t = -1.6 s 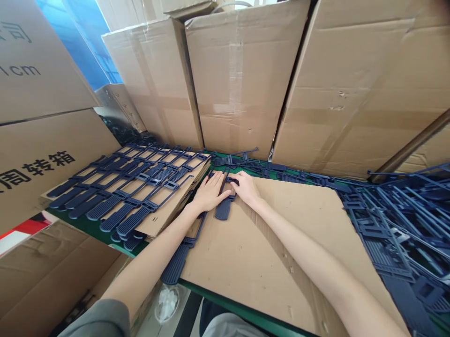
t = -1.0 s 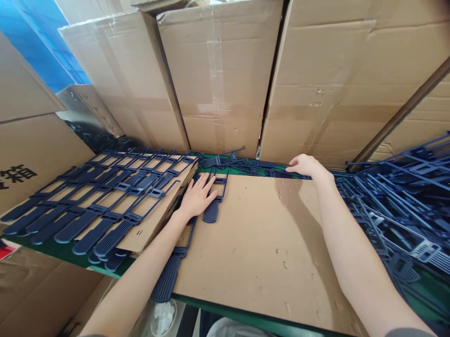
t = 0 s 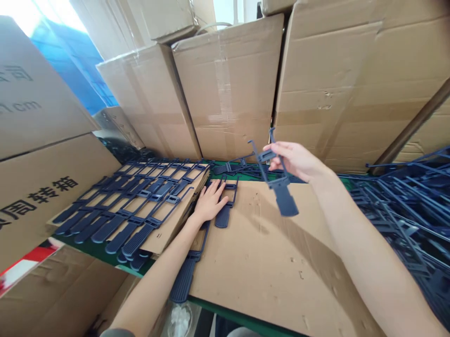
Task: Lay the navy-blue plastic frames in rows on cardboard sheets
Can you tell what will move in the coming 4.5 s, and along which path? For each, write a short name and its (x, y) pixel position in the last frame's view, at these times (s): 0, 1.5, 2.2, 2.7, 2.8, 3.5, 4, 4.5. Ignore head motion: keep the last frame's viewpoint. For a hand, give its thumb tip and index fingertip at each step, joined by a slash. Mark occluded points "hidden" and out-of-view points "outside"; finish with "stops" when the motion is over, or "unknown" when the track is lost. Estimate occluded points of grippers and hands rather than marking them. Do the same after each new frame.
navy-blue plastic frame: (275, 175) (231, 261) (218, 256) (216, 254) (216, 254) (217, 252) (214, 252) (213, 254)
left hand: (226, 197)/(225, 183) (220, 193)/(223, 183) (197, 263)/(201, 232) (185, 262)/(189, 237) (185, 261)/(189, 237) (222, 270)/(232, 243) (218, 267)/(228, 240) (216, 273)/(228, 242)
right hand: (268, 148)/(264, 151) (231, 249)/(225, 235) (220, 241)/(220, 237) (217, 236)/(220, 233) (221, 224)/(224, 225) (230, 209)/(222, 215) stops

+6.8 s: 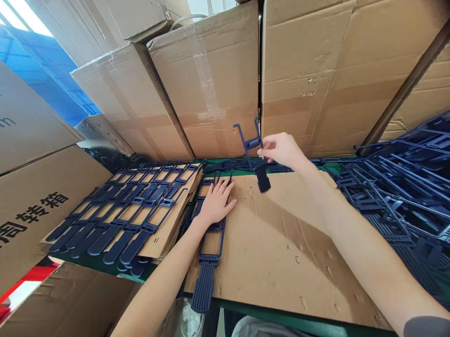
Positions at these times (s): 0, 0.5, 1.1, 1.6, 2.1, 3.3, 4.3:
navy-blue plastic frame: (255, 157) (256, 194) (253, 189) (255, 191) (248, 192) (244, 194) (244, 194)
navy-blue plastic frame: hidden hidden hidden hidden (291, 166) (292, 165) (220, 208)
right hand: (259, 155)/(259, 154) (257, 183)/(264, 187) (250, 179)/(254, 186) (260, 184)/(259, 176) (251, 182)/(249, 179) (280, 169)/(276, 163) (243, 210)/(236, 214)

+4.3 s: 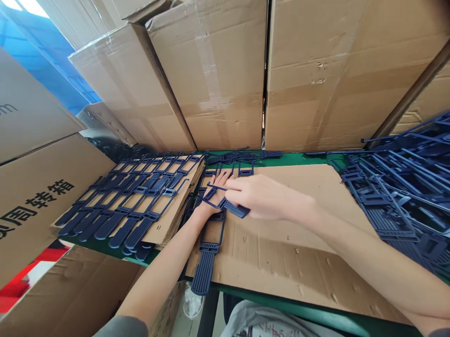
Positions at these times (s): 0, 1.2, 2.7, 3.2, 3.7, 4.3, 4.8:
navy-blue plastic frame: (220, 198) (268, 190) (248, 235) (248, 235) (246, 235) (240, 237) (240, 236)
right hand: (243, 201)/(236, 205) (246, 177)/(249, 173) (250, 205)/(260, 213) (246, 218)/(248, 214) (245, 220)/(246, 215) (241, 219)/(245, 214) (242, 207)/(244, 204)

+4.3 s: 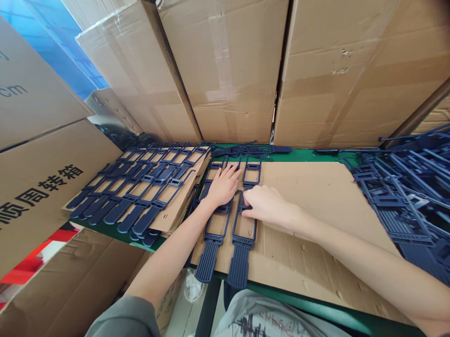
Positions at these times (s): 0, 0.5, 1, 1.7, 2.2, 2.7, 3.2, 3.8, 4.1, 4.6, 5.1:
navy-blue plastic frame: (266, 150) (266, 150) (266, 150) (266, 150) (266, 150) (266, 150) (290, 144) (306, 176) (304, 188) (295, 185) (277, 182)
left hand: (237, 180)/(242, 170) (237, 181)/(242, 170) (237, 181)/(242, 171) (244, 184)/(252, 173) (246, 188)/(253, 179) (246, 187)/(253, 179) (245, 187)/(252, 179) (246, 187)/(252, 180) (246, 188)/(252, 180) (246, 188)/(252, 177) (246, 187)/(255, 180)
right hand: (247, 212)/(250, 208) (248, 200)/(250, 198) (244, 208)/(246, 207) (269, 162)/(270, 167) (267, 164)/(266, 164) (271, 160)/(269, 161) (312, 129)/(312, 134) (293, 143)/(289, 140) (291, 160)/(287, 156) (285, 175)/(284, 170) (273, 171)/(279, 168)

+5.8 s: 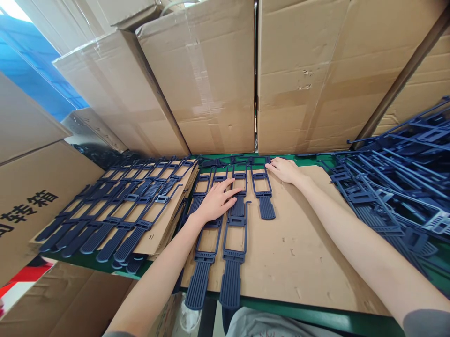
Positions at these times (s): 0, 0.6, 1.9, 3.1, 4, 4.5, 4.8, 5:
navy-blue plastic frame: hidden hidden (276, 159) (289, 174) (290, 244) (279, 243) (275, 244) (274, 244)
left hand: (235, 199)/(243, 190) (236, 195)/(241, 184) (269, 194)/(268, 177) (270, 194)/(268, 177) (258, 184)/(268, 186) (257, 185)/(268, 188) (257, 185)/(268, 187) (253, 181)/(266, 180)
right hand: (266, 165)/(269, 169) (267, 162)/(265, 163) (282, 161)/(276, 162) (295, 163)/(296, 161) (306, 246)/(298, 243) (297, 249)/(280, 234) (295, 249)/(281, 243) (293, 250)/(280, 245)

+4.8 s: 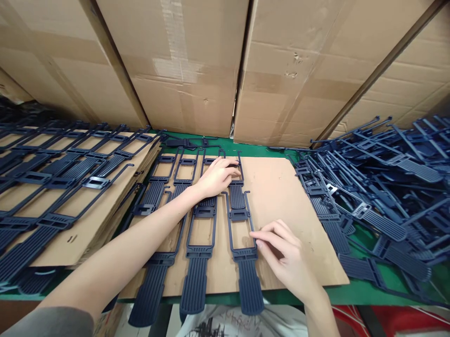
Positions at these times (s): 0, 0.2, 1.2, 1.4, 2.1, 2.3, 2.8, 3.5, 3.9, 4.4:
left hand: (229, 174)/(240, 177) (225, 170)/(239, 171) (226, 169)/(232, 165) (229, 170)/(232, 166) (230, 170)/(234, 167) (243, 182)/(247, 169) (247, 194)/(248, 173) stops
right hand: (262, 242)/(249, 237) (260, 243)/(249, 239) (252, 258)/(242, 251) (251, 257)/(241, 245) (251, 263)/(239, 245) (249, 262)/(237, 244) (344, 234)/(343, 225) (336, 234)/(339, 236) (333, 231)/(338, 229) (330, 231)/(330, 229)

